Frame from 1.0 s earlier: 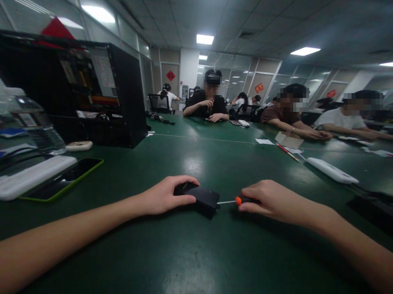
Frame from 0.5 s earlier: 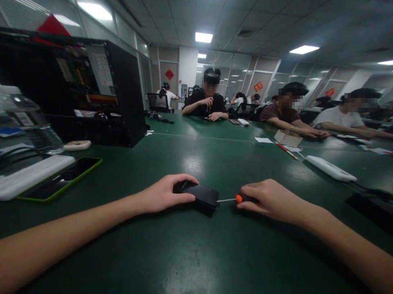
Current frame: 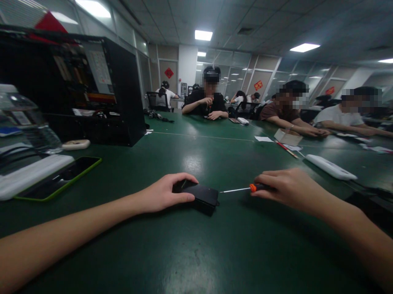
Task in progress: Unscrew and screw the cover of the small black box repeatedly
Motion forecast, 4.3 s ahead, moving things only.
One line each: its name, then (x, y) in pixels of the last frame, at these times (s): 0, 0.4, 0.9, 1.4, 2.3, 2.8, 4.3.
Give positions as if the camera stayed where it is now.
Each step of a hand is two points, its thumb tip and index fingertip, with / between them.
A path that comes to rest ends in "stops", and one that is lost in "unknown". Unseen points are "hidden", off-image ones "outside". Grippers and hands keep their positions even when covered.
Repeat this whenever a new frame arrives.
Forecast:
orange and black screwdriver: (257, 188) (241, 194) (228, 191) (222, 190) (230, 189) (228, 188) (233, 192)
small black box: (201, 199) (201, 199) (202, 200) (204, 203) (207, 203) (209, 206) hidden
left hand: (196, 198)/(199, 185) (196, 198)/(199, 185) (197, 200)/(199, 186) (198, 204)/(201, 188) (196, 205)/(201, 189) (196, 194)/(199, 183) (195, 188)/(196, 193)
right hand: (254, 193)/(256, 188) (238, 199)/(241, 198) (231, 196)/(224, 190) (226, 197)/(219, 189) (233, 193)/(227, 189) (231, 193)/(226, 187) (283, 152)/(280, 148)

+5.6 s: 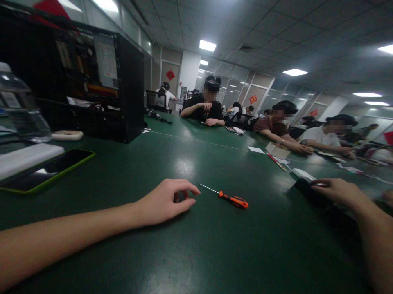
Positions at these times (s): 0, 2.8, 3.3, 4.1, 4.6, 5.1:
orange and black screwdriver: (228, 198) (228, 198) (228, 198) (228, 198) (225, 195) (236, 181)
black box cover: (309, 187) hidden (318, 190) stops
small black box: hidden hidden hidden (220, 218) (212, 213) (213, 215)
left hand: (195, 202)/(200, 197) (194, 207)/(199, 212) (194, 207)/(199, 212) (198, 214)/(204, 196) (199, 217)/(206, 199) (199, 215)/(207, 198)

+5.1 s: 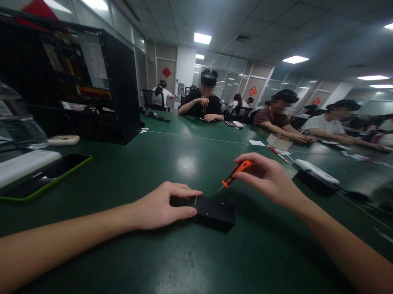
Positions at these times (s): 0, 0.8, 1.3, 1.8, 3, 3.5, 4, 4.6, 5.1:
orange and black screwdriver: (233, 176) (240, 183) (236, 182) (228, 181) (234, 186) (238, 174) (244, 169) stops
right hand: (235, 175)/(234, 165) (254, 178)/(255, 152) (245, 183)/(250, 150) (228, 200)/(246, 146) (226, 203)/(252, 154) (230, 190)/(255, 143) (237, 185)/(259, 140) (235, 184)/(256, 140) (236, 185)/(253, 142)

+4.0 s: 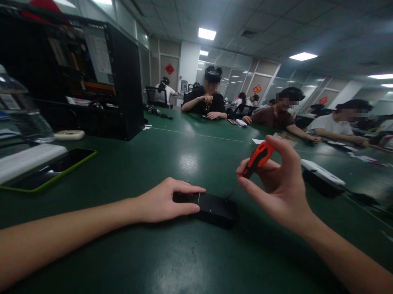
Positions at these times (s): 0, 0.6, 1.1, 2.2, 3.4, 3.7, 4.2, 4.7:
orange and black screwdriver: (251, 167) (249, 167) (248, 168) (252, 171) (250, 169) (251, 174) (254, 179) (253, 188)
small black box: (212, 208) (212, 209) (212, 209) (212, 208) (211, 209) (207, 207) (200, 206) (198, 206)
left hand: (199, 209)/(208, 192) (199, 210)/(208, 192) (199, 209)/(208, 192) (199, 209)/(206, 192) (199, 209)/(207, 193) (197, 208)/(205, 191) (194, 212)/(203, 198) (201, 217)/(207, 196)
right hand: (241, 183)/(266, 137) (239, 182)/(263, 137) (241, 183)/(259, 139) (242, 185)/(264, 148) (242, 181)/(263, 141) (238, 184)/(268, 151) (250, 173)/(261, 169) (248, 188)/(245, 188)

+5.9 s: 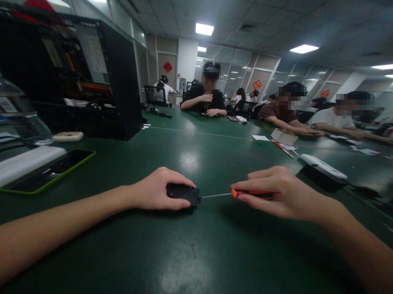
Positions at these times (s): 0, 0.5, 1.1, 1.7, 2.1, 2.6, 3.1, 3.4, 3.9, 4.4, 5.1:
orange and black screwdriver: (242, 194) (242, 194) (241, 193) (241, 193) (240, 191) (235, 190) (230, 196) (238, 193) (230, 194) (222, 197) (202, 193)
right hand: (242, 196)/(230, 194) (243, 198)/(232, 195) (242, 197)/(231, 194) (243, 196)/(231, 193) (239, 195)/(229, 193) (232, 197)/(225, 192) (227, 195)/(231, 208) (234, 197)/(227, 191) (223, 200)/(221, 204) (219, 204)/(212, 199) (203, 196)/(196, 187)

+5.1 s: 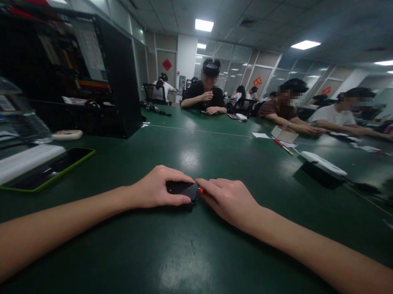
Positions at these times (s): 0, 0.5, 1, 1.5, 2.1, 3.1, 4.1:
orange and black screwdriver: (202, 190) (206, 190) (215, 192) (208, 195) (205, 200) (200, 197) (201, 194)
left hand: (190, 202)/(196, 186) (190, 203)/(197, 184) (191, 203)/(198, 186) (191, 203)/(199, 185) (190, 202)/(200, 184) (189, 199)/(198, 182) (190, 196)/(197, 177)
right hand: (203, 193)/(196, 185) (202, 195)/(201, 198) (210, 197)/(208, 193) (202, 203)/(205, 202) (204, 206)/(207, 202) (198, 204)/(202, 205) (199, 201)/(202, 205)

